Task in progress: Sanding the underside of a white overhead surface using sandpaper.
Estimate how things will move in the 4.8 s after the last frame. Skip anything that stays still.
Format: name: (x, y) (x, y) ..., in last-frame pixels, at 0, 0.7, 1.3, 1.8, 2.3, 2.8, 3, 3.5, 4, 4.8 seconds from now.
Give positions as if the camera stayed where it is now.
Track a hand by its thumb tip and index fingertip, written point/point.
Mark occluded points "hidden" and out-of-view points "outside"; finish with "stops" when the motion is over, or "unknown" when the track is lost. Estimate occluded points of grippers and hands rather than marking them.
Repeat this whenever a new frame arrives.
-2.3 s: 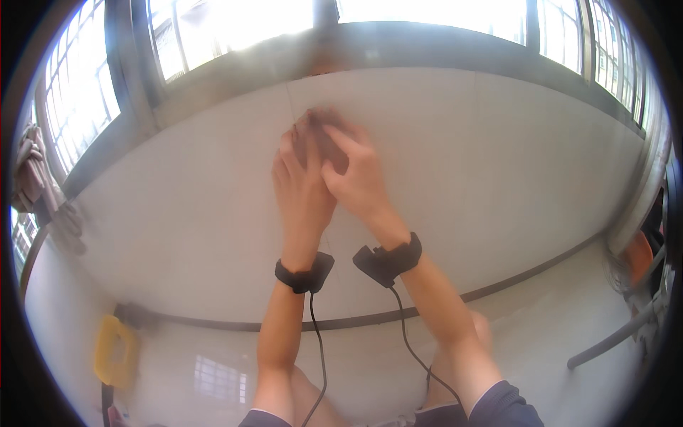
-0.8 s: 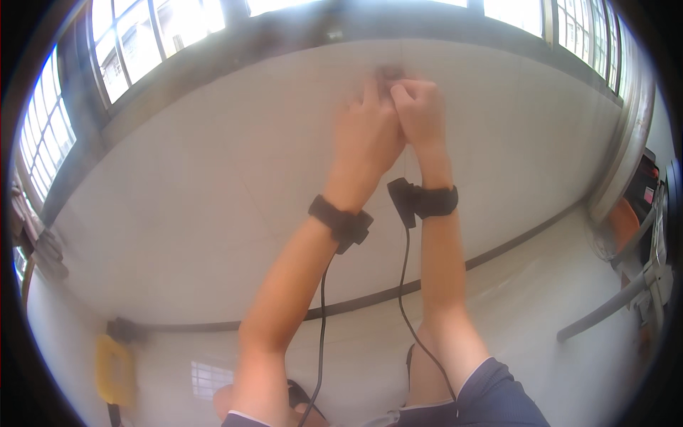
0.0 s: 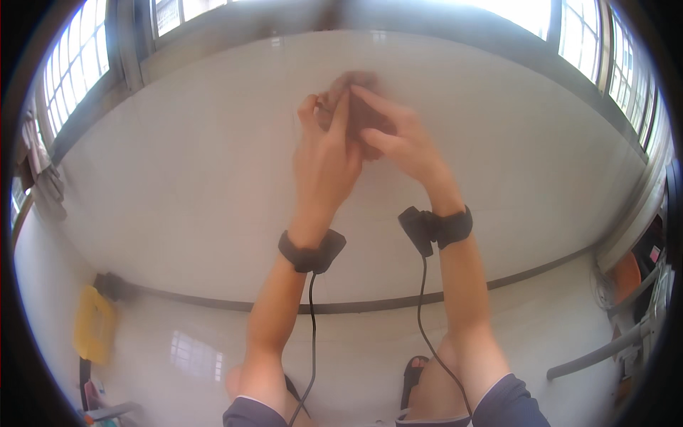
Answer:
crumpled brown cloth: (355, 113) (336, 124) (323, 133) (329, 127) (340, 151) (351, 170) (355, 171) (365, 187) (380, 181) (345, 162)
left hand: (346, 138)/(346, 100) (344, 148)/(337, 108) (331, 150)/(333, 116) (340, 138)/(343, 104) (339, 155)/(346, 134) (338, 172)/(348, 151) (345, 178)/(355, 153) (356, 187)/(362, 155) (360, 198)/(370, 159) (349, 183)/(341, 146)
right hand: (371, 126)/(350, 107) (349, 140)/(333, 125) (334, 147)/(330, 147) (337, 135)/(330, 118) (344, 140)/(342, 146) (353, 140)/(349, 143) (357, 151)/(352, 145) (367, 159)/(364, 154) (389, 153)/(389, 146) (353, 154)/(342, 138)

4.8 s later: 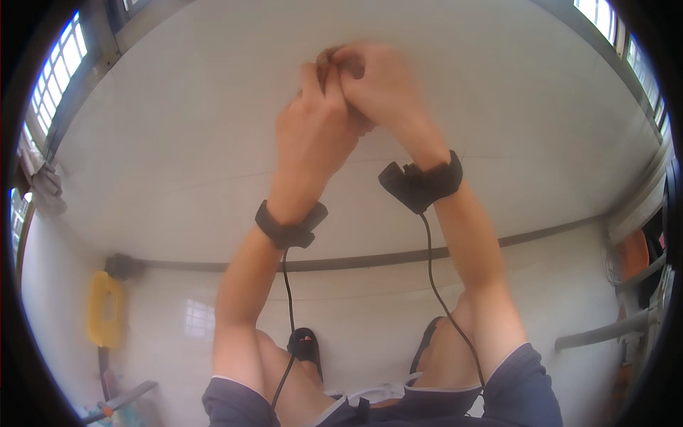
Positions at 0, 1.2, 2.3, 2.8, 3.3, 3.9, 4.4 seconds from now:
crumpled brown cloth: (343, 83) (334, 114) (390, 85) (416, 97) (378, 101) (317, 77) (322, 106)
left hand: (348, 107)/(336, 65) (315, 114)/(328, 92) (362, 115)/(384, 87) (394, 128)/(408, 96) (363, 121)/(371, 90) (317, 112)/(315, 71) (326, 138)/(325, 102)
right hand: (352, 73)/(340, 58) (340, 105)/(329, 91) (395, 94)/(401, 63) (425, 106)/(428, 78) (382, 116)/(385, 84) (325, 97)/(320, 62) (330, 111)/(324, 85)

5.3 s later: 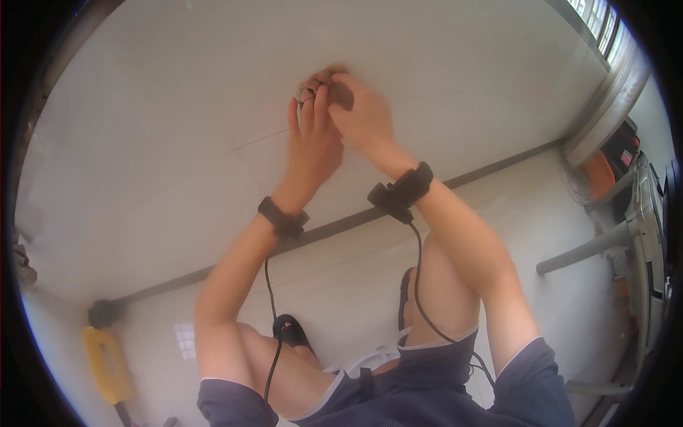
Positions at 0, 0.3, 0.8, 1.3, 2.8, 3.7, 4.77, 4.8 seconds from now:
crumpled brown cloth: (330, 97) (352, 98) (370, 103) (320, 101) (270, 128) (360, 117) (281, 147) (278, 148)
left hand: (332, 127)/(332, 92) (354, 128)/(361, 93) (354, 135)/(367, 107) (317, 132)/(326, 107) (280, 144)/(275, 118) (348, 149)/(357, 129) (275, 168)/(280, 149) (271, 170)/(277, 151)
right hand: (336, 107)/(336, 80) (359, 111)/(360, 79) (374, 110)/(375, 89) (332, 106)/(320, 82) (283, 149)/(268, 119) (363, 123)/(363, 101) (294, 139)/(283, 129) (291, 144)/(280, 135)

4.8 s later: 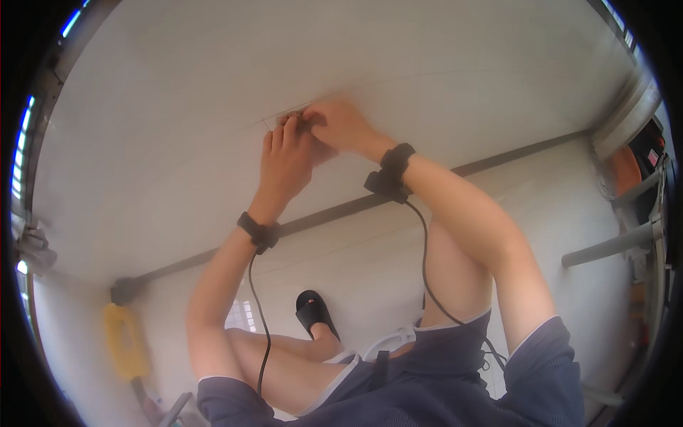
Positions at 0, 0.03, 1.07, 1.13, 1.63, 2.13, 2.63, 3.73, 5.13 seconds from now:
crumpled brown cloth: (306, 130) (304, 131) (301, 135) (305, 136) (312, 119) (367, 116) (346, 119) (274, 142) (363, 136)
left hand: (301, 150)/(305, 132) (298, 151)/(302, 134) (300, 153)/(303, 138) (302, 153)/(304, 138) (313, 143)/(313, 125) (353, 139)/(360, 123) (335, 144)/(340, 131) (279, 161)/(281, 138) (339, 162)/(359, 137)
right hand: (318, 123)/(308, 114) (316, 128)/(306, 119) (312, 141)/(300, 125) (315, 142)/(301, 128) (326, 126)/(310, 112) (375, 106)/(366, 93) (352, 105)/(345, 100) (282, 157)/(277, 133) (364, 135)/(359, 121)

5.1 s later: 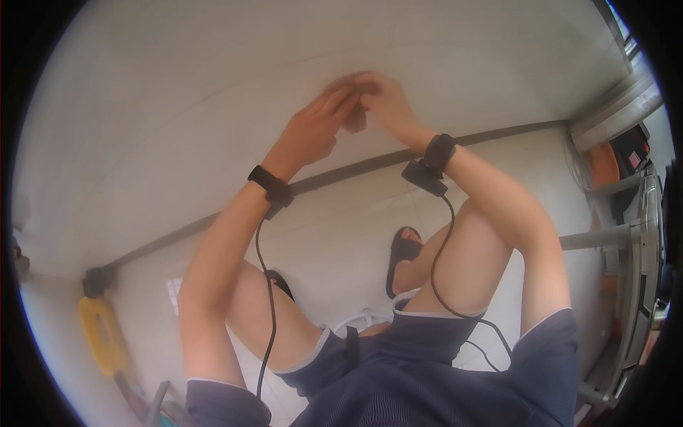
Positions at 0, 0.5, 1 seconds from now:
crumpled brown cloth: (354, 99) (323, 94) (267, 118)
left hand: (323, 125)/(352, 100) (305, 119)/(328, 93) (260, 131)/(264, 114)
right hand: (356, 98)/(351, 82) (338, 87)/(329, 74) (274, 118)/(261, 96)

